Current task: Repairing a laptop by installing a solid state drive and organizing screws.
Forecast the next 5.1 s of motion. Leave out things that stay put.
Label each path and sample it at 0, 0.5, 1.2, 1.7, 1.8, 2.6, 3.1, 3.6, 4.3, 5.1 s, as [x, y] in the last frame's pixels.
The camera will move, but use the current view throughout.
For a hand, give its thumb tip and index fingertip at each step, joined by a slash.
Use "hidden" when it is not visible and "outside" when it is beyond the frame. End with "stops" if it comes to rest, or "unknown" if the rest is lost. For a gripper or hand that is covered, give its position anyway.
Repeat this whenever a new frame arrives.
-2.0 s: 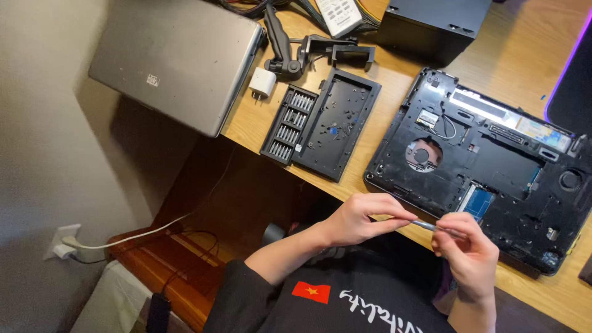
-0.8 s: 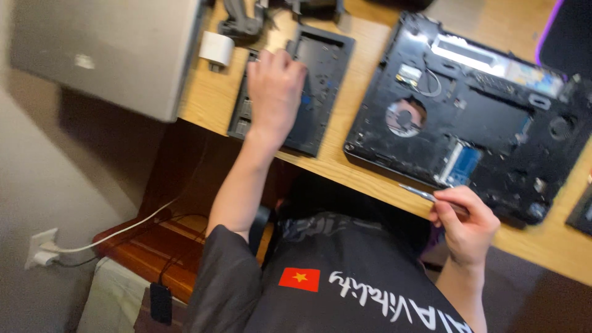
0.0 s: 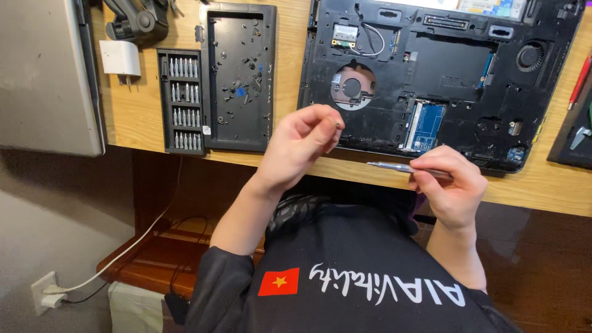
silver precision screwdriver: [407, 169] [398, 154] [418, 144] [419, 142] [420, 142] [405, 141] [406, 142] [406, 141] [404, 141] [400, 145]
left hand: [332, 122]/[339, 128] [349, 138]/[355, 139] [227, 64]/[223, 67] [205, 75]/[197, 75] [193, 89]/[188, 82] [199, 114]/[196, 94] [204, 134]/[213, 132] [207, 151]/[208, 137] [231, 131]/[224, 130] [237, 129]/[240, 116]
right hand: [416, 169]/[417, 162] [414, 157]/[420, 149] [429, 142]/[425, 138] [430, 139]/[427, 136] [432, 141]/[429, 139] [418, 141]/[414, 137] [417, 140]/[413, 140] [418, 140]/[413, 140] [415, 140]/[412, 139] [411, 143]/[408, 139]

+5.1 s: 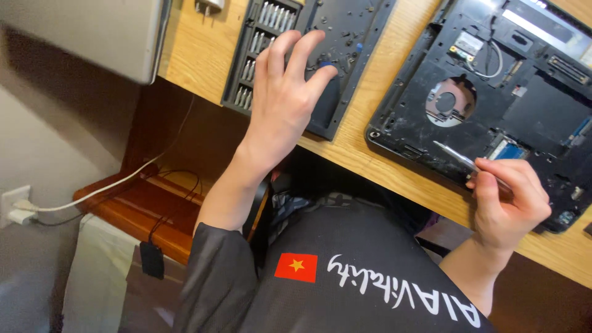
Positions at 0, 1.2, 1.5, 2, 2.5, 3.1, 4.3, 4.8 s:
silver precision screwdriver: [470, 164] [472, 174] [487, 182] [506, 199] [496, 189] [496, 189] [499, 188] [587, 149]
left hand: [313, 86]/[324, 74] [428, 128]/[438, 115] [457, 159]/[470, 149] [457, 161]/[463, 156] [459, 158]/[465, 151] [471, 165]/[478, 161] [470, 171]/[484, 161] [446, 101]/[468, 69]
right hand: [483, 166]/[482, 161] [492, 192]/[497, 181] [501, 199]/[511, 188] [506, 208]/[533, 207] [503, 202]/[529, 200] [493, 199]/[515, 194] [500, 198]/[518, 191] outside

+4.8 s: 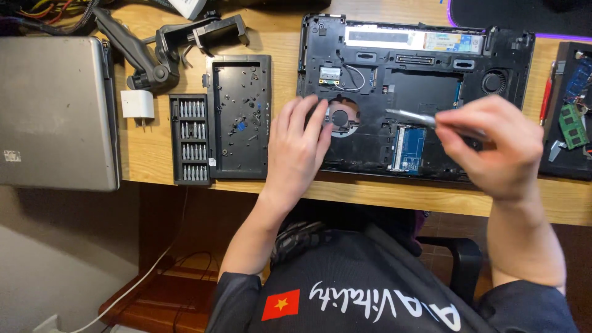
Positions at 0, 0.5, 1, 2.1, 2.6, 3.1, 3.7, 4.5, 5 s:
silver precision screwdriver: [431, 121] [368, 78] [358, 75] [343, 67] [342, 67] [341, 73] [344, 71] [345, 72] [343, 64]
left hand: [329, 128]/[326, 102] [338, 108]/[321, 76] [336, 105]/[321, 76] unknown
right hand: [440, 122]/[446, 112] [377, 86]/[374, 74] [371, 81]/[366, 70] [343, 70]/[360, 57] [342, 79]/[350, 57] [341, 74]/[372, 68] [352, 74]/[360, 62] [369, 65]/[376, 60] [340, 79]/[367, 59]

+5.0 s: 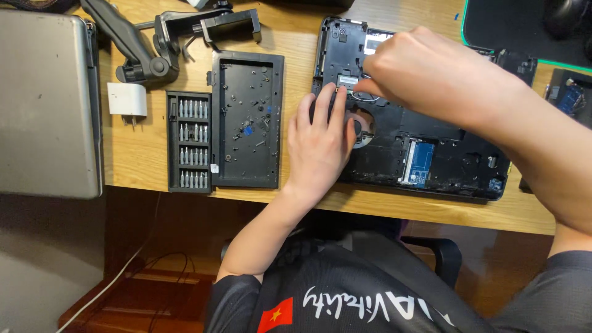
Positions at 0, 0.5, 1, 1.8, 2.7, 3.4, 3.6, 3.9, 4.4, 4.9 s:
silver precision screwdriver: [366, 79] [366, 85] [363, 84] [460, 168] [483, 176] [479, 168] [478, 171] [478, 173] [518, 145] [514, 116]
left hand: [348, 122]/[340, 87] [348, 122]/[340, 87] [349, 121]/[341, 86] [342, 132]/[354, 100] [365, 132]/[374, 104] [353, 140]/[365, 113] [356, 142]/[366, 115] [354, 137]/[362, 106] [385, 184]/[403, 162] [393, 193]/[410, 171]
right hand: [362, 94]/[391, 76] [371, 91]/[384, 79] [369, 88]/[387, 81] [476, 180]/[477, 165] [505, 183]/[497, 175] [504, 176]/[493, 171] [503, 180]/[492, 175] [502, 181]/[489, 178] [527, 167]/[534, 152] [515, 134]/[527, 120]

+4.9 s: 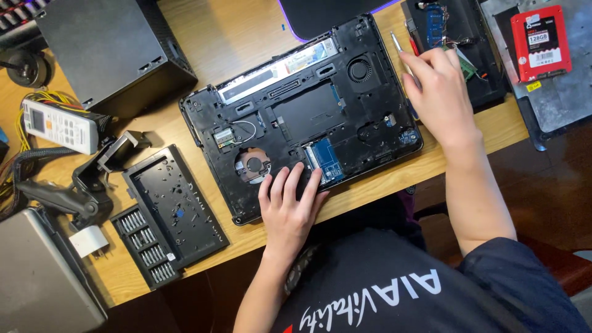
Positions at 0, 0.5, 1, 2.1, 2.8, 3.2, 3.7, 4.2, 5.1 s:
red solid state drive: [541, 43] [556, 36] [565, 26] [289, 131] [315, 99] stops
left hand: [323, 190]/[316, 168] [327, 189]/[319, 167] [330, 189]/[324, 166] [291, 160]/[277, 121] [311, 133]/[304, 101] [321, 143]/[302, 102] [318, 146]/[280, 111] [317, 142]/[286, 109] [324, 173]/[318, 152]
right hand: [405, 75]/[403, 59] [526, 64]/[549, 39] [538, 61]/[574, 27] [363, 59]/[361, 36] [346, 57]/[342, 43] [348, 55]/[342, 43] [345, 56]/[341, 47] [349, 58]/[345, 40] [466, 63]/[467, 56]

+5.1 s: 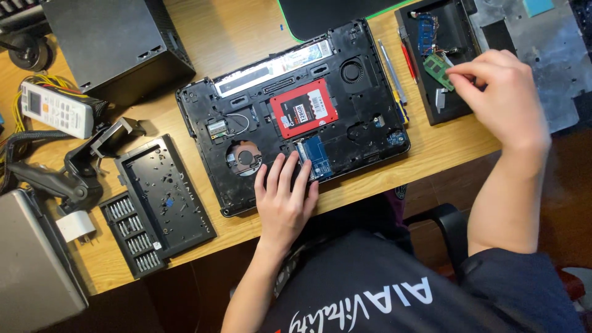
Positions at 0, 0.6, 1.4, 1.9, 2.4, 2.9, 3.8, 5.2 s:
thin metal drive bracket: [450, 63] [468, 78] [463, 75] [467, 67] [456, 65] [472, 60] [276, 130] [271, 117]
left hand: [312, 182]/[306, 162] [313, 184]/[306, 164] [315, 189]/[307, 169] [315, 185]/[308, 163] [314, 180]/[308, 160] [315, 182]/[309, 160] [276, 148]/[268, 131] [267, 133]/[261, 112]
right hand: [448, 80]/[449, 74] [464, 90]/[468, 84] [477, 87]/[485, 77] [500, 70]/[497, 64] [460, 88]/[466, 78] [485, 82]/[485, 79] [287, 126]/[276, 120] [288, 142]/[278, 130]

